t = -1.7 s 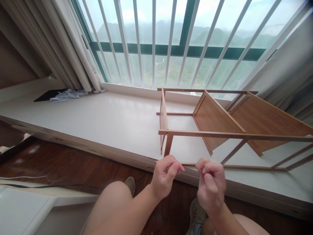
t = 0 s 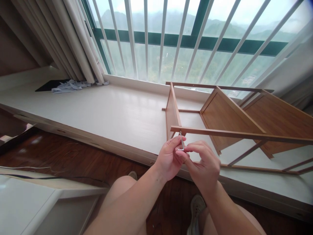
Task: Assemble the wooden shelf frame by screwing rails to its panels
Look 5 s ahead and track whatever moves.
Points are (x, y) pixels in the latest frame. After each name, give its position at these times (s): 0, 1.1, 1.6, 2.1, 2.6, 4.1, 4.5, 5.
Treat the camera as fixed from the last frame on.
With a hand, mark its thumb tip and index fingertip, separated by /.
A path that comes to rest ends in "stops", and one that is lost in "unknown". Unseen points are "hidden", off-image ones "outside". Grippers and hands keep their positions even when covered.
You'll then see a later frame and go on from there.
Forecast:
right hand: (180, 152)/(185, 152) (189, 146)/(183, 154) (180, 150)/(187, 153) (178, 149)/(184, 153) (187, 146)/(182, 151) (183, 147)/(180, 151) (188, 145)/(186, 156) (185, 148)/(186, 151)

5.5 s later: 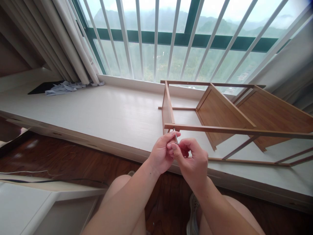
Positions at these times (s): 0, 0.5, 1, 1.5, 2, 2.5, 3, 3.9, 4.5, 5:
right hand: (174, 146)/(179, 149) (179, 141)/(175, 150) (178, 144)/(178, 150) (175, 147)/(177, 150) (176, 146)/(179, 146) (174, 148)/(178, 149) (175, 152)/(178, 148) (174, 149)/(175, 144) (173, 148)/(174, 144) (172, 147)/(174, 143)

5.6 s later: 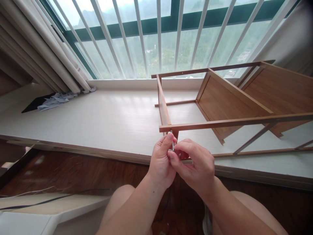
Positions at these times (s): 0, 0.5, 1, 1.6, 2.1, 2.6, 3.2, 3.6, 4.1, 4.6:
right hand: (171, 154)/(174, 154) (176, 153)/(174, 156) (175, 153)/(179, 154) (172, 153)/(178, 151) (173, 152)/(173, 153) (175, 151)/(174, 155) (171, 153)/(178, 155) (170, 153)/(176, 155) (170, 152)/(174, 155) (176, 150)/(175, 156)

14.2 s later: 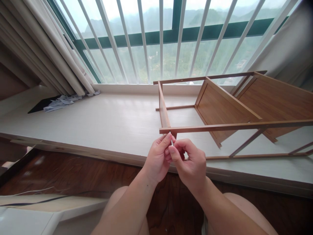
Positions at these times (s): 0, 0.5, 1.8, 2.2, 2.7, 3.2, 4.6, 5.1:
right hand: (171, 150)/(173, 152) (178, 147)/(174, 155) (169, 150)/(174, 151) (175, 147)/(172, 154) (176, 147)/(177, 155) (171, 152)/(176, 155) (171, 151)/(175, 154) (168, 151)/(174, 153)

